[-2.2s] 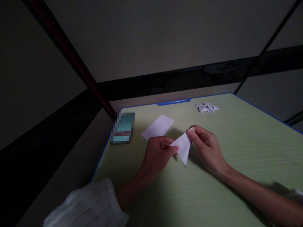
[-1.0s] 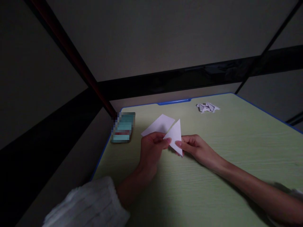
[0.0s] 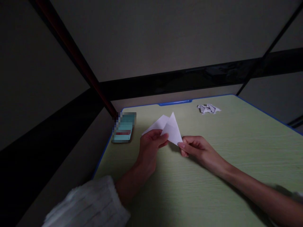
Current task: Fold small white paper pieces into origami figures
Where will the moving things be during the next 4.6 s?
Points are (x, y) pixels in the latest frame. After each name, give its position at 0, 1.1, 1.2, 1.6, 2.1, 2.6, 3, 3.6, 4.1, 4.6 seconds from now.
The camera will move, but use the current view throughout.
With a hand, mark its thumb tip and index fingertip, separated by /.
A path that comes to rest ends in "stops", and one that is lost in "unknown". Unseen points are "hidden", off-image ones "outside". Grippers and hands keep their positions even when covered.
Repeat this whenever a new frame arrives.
creased white origami paper: (173, 131) (174, 154) (173, 154) (172, 152) (190, 164) (186, 165) (146, 123) (192, 159) (194, 153) (200, 145)
left hand: (170, 134)/(166, 133) (177, 138)/(176, 148) (174, 135)/(176, 148) (171, 134)/(168, 143) (184, 148)/(178, 156) (174, 142)/(171, 155) (161, 131)/(155, 144) (190, 150)/(181, 161) (187, 146)/(179, 159) (186, 145)/(170, 163)
right hand: (176, 143)/(184, 155) (176, 150)/(185, 162) (176, 150)/(184, 162) (175, 150)/(186, 161) (182, 153)/(186, 164) (200, 153)/(207, 164) (219, 136)/(233, 155) (184, 142)/(192, 152) (190, 134)/(196, 146) (196, 128)/(202, 138)

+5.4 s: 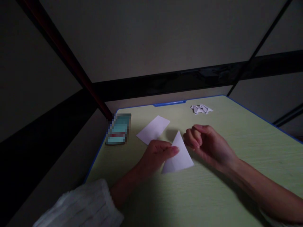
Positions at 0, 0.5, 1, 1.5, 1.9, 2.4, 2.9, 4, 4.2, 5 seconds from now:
creased white origami paper: (179, 158) (169, 142) (168, 160) (173, 158) (177, 142) (180, 152) (177, 144) (180, 153) (177, 153) (176, 153)
left hand: (180, 148)/(167, 160) (169, 137)/(162, 150) (171, 141)/(168, 153) (176, 146)/(173, 157) (171, 141)/(172, 154) (173, 146)/(179, 146) (173, 144)/(172, 149) (177, 151)/(173, 150) (175, 149)/(171, 149) (177, 147)/(177, 150)
right hand: (191, 128)/(202, 146) (173, 146)/(182, 156) (173, 150)/(178, 154) (179, 138)/(181, 144) (180, 134)/(183, 137) (178, 139)/(175, 145) (174, 144)/(175, 145) (182, 146)/(179, 142) (179, 144)/(177, 141) (178, 143)/(178, 141)

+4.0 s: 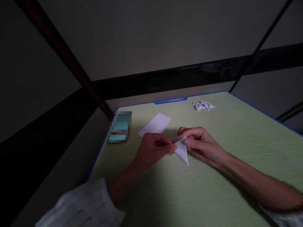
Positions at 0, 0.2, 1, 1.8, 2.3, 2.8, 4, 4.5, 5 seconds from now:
creased white origami paper: (182, 150) (180, 150) (178, 151) (178, 159) (177, 159) (173, 156) (173, 143) (173, 140) (175, 140)
left hand: (179, 148)/(175, 147) (177, 146)/(172, 146) (179, 144)/(179, 147) (183, 150)/(178, 154) (181, 150)/(176, 153) (176, 147)/(174, 154) (171, 136)/(173, 143) (177, 144)/(179, 151) (179, 144)/(181, 153)
right hand: (184, 142)/(182, 139) (181, 141)/(179, 138) (180, 140)/(180, 138) (183, 148)/(181, 146) (180, 149)/(181, 147) (173, 149)/(186, 157) (178, 136)/(186, 149) (178, 134)/(184, 147) (181, 133)/(187, 147)

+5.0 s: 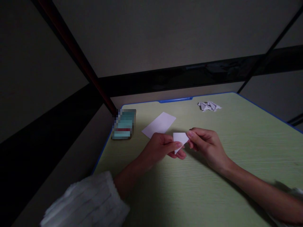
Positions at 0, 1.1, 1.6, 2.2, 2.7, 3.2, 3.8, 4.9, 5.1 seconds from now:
creased white origami paper: (180, 139) (174, 143) (176, 140) (190, 156) (185, 150) (187, 152) (177, 136) (185, 154) (182, 147)
left hand: (184, 144)/(186, 152) (174, 136)/(173, 149) (176, 136)/(172, 147) (183, 146)/(174, 159) (180, 140)/(170, 153) (179, 142)/(176, 157) (171, 132)/(171, 143) (183, 140)/(179, 155) (178, 136)/(176, 142)
right hand: (187, 132)/(192, 146) (174, 148)/(181, 157) (178, 143)/(186, 153) (182, 144)/(192, 160) (181, 140)/(182, 156) (177, 143)/(186, 150) (178, 140)/(188, 149) (182, 144)/(189, 156) (184, 137)/(191, 151)

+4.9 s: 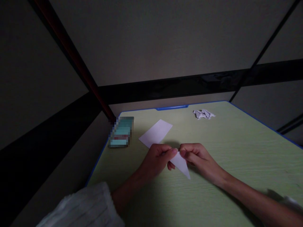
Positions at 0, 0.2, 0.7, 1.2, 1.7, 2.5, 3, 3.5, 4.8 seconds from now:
creased white origami paper: (180, 163) (178, 155) (175, 153) (178, 150) (175, 153) (178, 155) (178, 140) (173, 142) (169, 135)
left hand: (178, 149)/(175, 164) (174, 145)/(172, 151) (170, 143)/(171, 145) (174, 143)/(171, 151) (176, 146)/(168, 158) (179, 150)/(174, 158) (170, 143)/(167, 149) (164, 144)/(163, 139) (148, 130)/(149, 133)
right hand: (177, 153)/(184, 165) (180, 145)/(187, 160) (176, 152)/(176, 151) (175, 146)/(176, 151) (174, 149)/(184, 149) (179, 150)/(181, 155) (185, 134)/(188, 143) (182, 138)/(187, 145) (185, 136)/(190, 140)

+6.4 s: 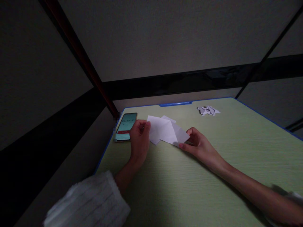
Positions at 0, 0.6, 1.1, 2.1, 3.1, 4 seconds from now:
creased white origami paper: (168, 131) (172, 134) (179, 131) (178, 157) (187, 161) (186, 166)
left hand: (149, 123)/(149, 125) (161, 129)/(155, 124) (172, 144)/(166, 131) (177, 155)/(179, 150) (178, 146)/(177, 155) (177, 144)/(169, 155)
right hand: (179, 145)/(188, 139) (181, 141)/(190, 137) (193, 130)/(202, 126) (193, 140)/(194, 142) (187, 139)/(183, 136) (178, 145)/(180, 147)

